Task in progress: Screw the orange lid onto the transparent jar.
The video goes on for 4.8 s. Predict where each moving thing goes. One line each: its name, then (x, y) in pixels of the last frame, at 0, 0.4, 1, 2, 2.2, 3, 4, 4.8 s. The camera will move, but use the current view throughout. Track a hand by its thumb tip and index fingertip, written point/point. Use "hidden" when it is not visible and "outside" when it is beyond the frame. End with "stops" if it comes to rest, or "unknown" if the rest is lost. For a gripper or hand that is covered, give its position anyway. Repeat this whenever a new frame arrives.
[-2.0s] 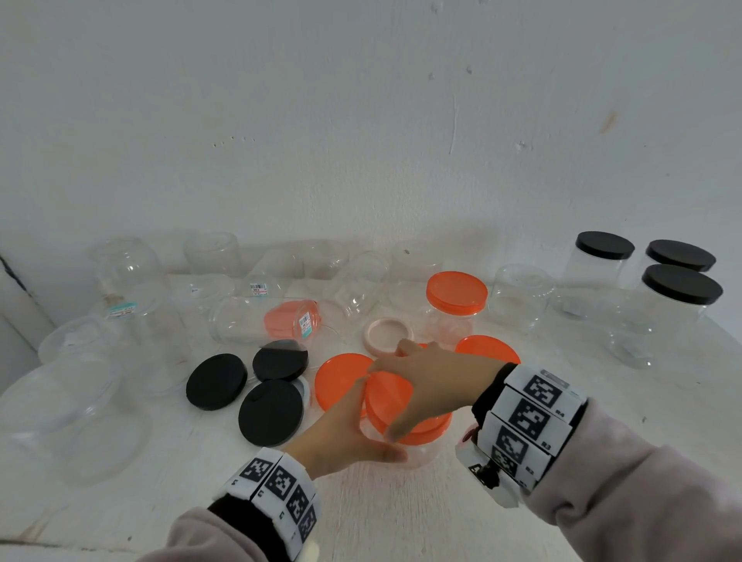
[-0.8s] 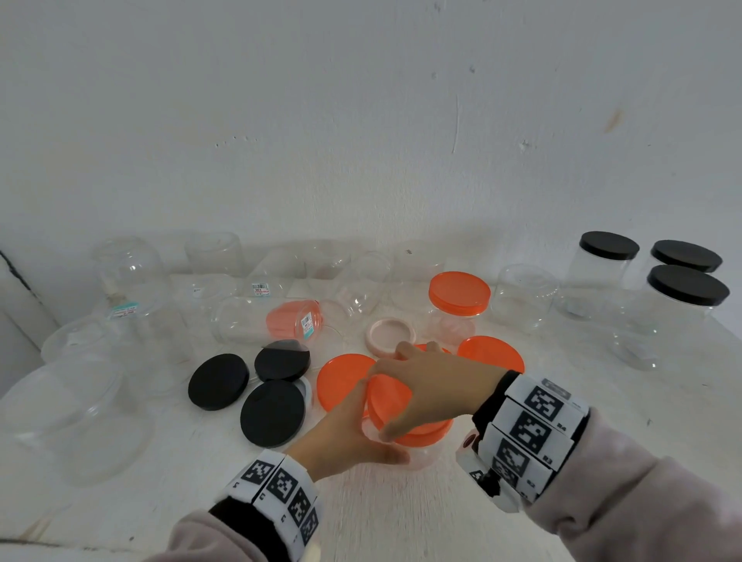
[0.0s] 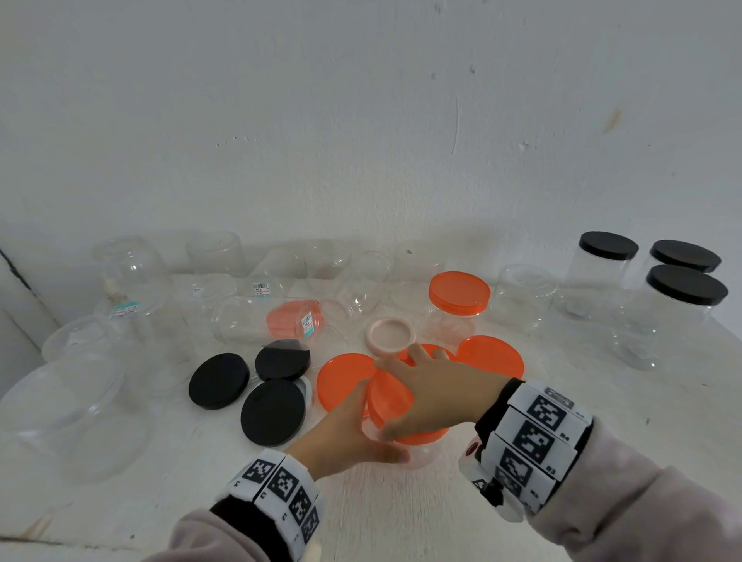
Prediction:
orange lid: (408, 407) (406, 407) (406, 403) (426, 397) (428, 397) (443, 390) (608, 314) (622, 325)
short transparent jar: (405, 445) (403, 445) (401, 441) (400, 437) (400, 437) (409, 435) (590, 357) hidden
left hand: (411, 454)/(383, 370) (411, 452)/(381, 366) (415, 455)/(387, 368) (386, 444)/(386, 371) (356, 393)/(384, 363) (374, 391)/(365, 351) (383, 389)/(359, 350) (383, 390)/(362, 351)
right hand: (378, 438)/(370, 361) (381, 440)/(368, 363) (371, 430)/(374, 361) (371, 428)/(380, 360) (371, 428)/(380, 360) (385, 434)/(391, 362) (561, 335)/(588, 305) (522, 284)/(549, 271)

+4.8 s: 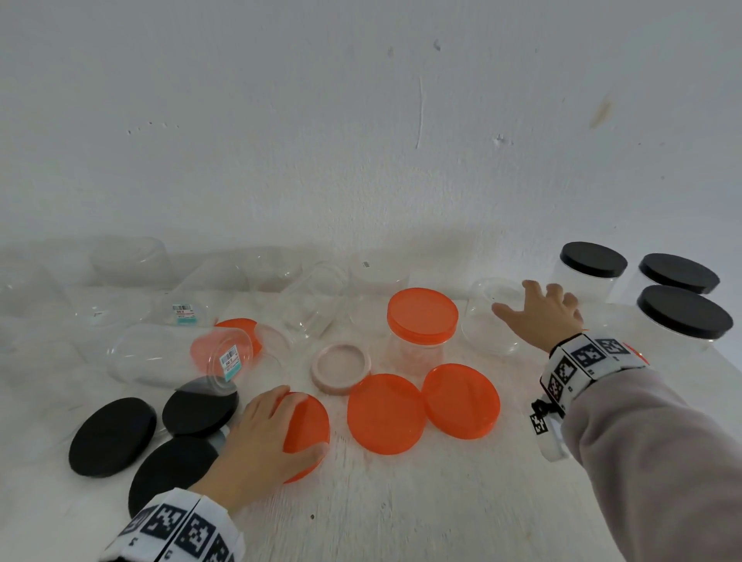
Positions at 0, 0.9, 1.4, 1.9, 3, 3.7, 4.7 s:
orange lid: (293, 436) (296, 428) (298, 424) (270, 409) (266, 449) (356, 451) (339, 460)
short transparent jar: (494, 316) (495, 316) (499, 303) (423, 380) (348, 461) (355, 496) (335, 514)
left hand: (326, 440)/(305, 387) (333, 457)/(306, 387) (331, 447)/(304, 384) (298, 406)/(271, 357) (294, 466)/(285, 385) (401, 501)/(372, 388) (338, 548)/(307, 391)
right hand: (496, 305)/(527, 288) (472, 329)/(514, 284) (473, 323)/(526, 255) (433, 390)/(451, 351) (359, 530)/(368, 419) (358, 534)/(364, 418) (348, 531)/(340, 384)

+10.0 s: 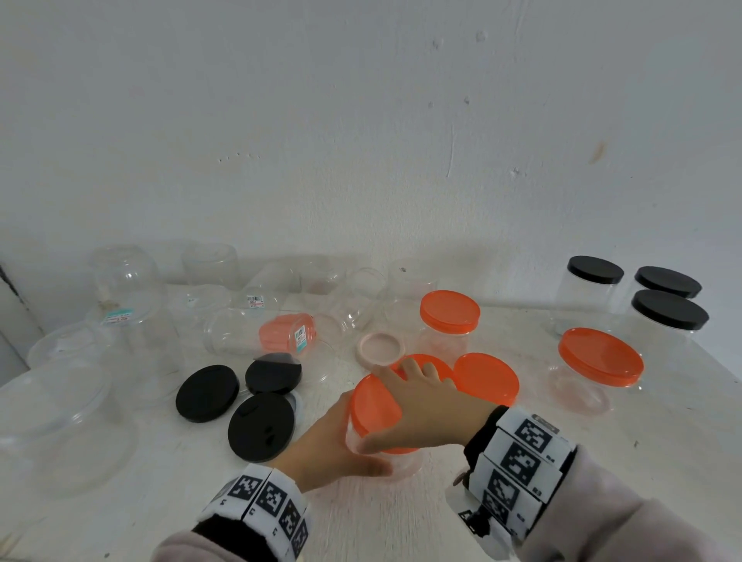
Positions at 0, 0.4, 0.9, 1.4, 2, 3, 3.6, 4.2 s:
right hand: (357, 446)/(363, 367) (355, 445)/(362, 370) (359, 442)/(363, 367) (373, 455)/(354, 373) (379, 456)/(349, 381) (380, 461)/(350, 378) (379, 461)/(360, 373) (382, 463)/(359, 373)

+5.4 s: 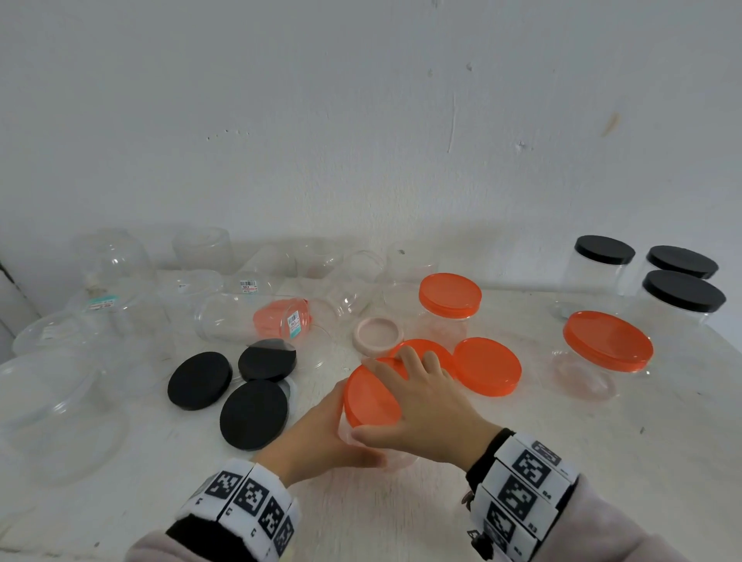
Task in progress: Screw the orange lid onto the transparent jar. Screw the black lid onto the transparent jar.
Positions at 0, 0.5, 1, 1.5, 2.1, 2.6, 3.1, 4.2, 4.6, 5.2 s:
orange lid: (383, 397) (384, 398) (384, 396) (384, 396) (481, 299) (524, 301) (513, 304) (522, 304) stops
short transparent jar: (379, 438) (376, 435) (379, 433) (379, 433) (467, 335) (515, 331) (503, 336) (509, 331) stops
black lid: (254, 415) (254, 415) (231, 414) (226, 415) (227, 409) stops
tall transparent jar with label: (252, 319) (252, 319) (252, 319) (252, 319) (252, 319) (252, 319) (252, 319) (252, 317) (253, 317) (278, 315)
left hand: (394, 458)/(369, 368) (383, 454)/(361, 375) (268, 417)/(269, 376) (258, 412)/(241, 372) (257, 408)/(242, 367) (260, 404)/(243, 366) (263, 400)/(247, 361) (264, 399)/(249, 360) (266, 399)/(250, 359) (273, 398)/(242, 358)
right hand: (352, 432)/(361, 355) (352, 431)/(365, 355) (351, 431)/(365, 356) (352, 431)/(366, 357) (449, 323)/(472, 265) (492, 324)/(522, 276) (478, 306)/(513, 285) (268, 338)/(283, 298) (270, 352)/(280, 304) (280, 324)/(315, 308)

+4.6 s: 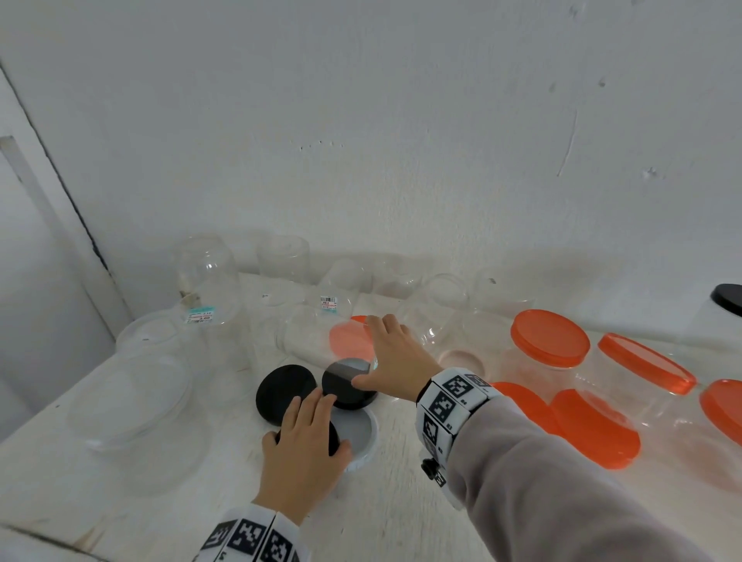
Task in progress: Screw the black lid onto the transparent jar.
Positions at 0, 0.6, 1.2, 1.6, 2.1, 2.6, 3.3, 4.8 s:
black lid: (310, 442) (311, 435) (316, 428) (331, 425) (441, 396) (506, 412) (543, 416) (532, 426)
tall transparent jar with label: (336, 340) (363, 341) (437, 369) (495, 415) (490, 450) (493, 450) (515, 478) (513, 488)
left hand: (346, 431)/(331, 384) (354, 431)/(323, 382) (351, 428)/(327, 394) (366, 418)/(344, 382) (478, 375)/(463, 358) (566, 407)/(526, 363) (609, 433)/(562, 354) (555, 515)/(516, 404)
right hand: (355, 382)/(365, 329) (372, 355)/(401, 336) (465, 404)/(449, 398) (511, 509)/(492, 422) (506, 547)/(499, 430) (504, 537)/(508, 418) (517, 506)/(510, 401) (520, 479)/(502, 367)

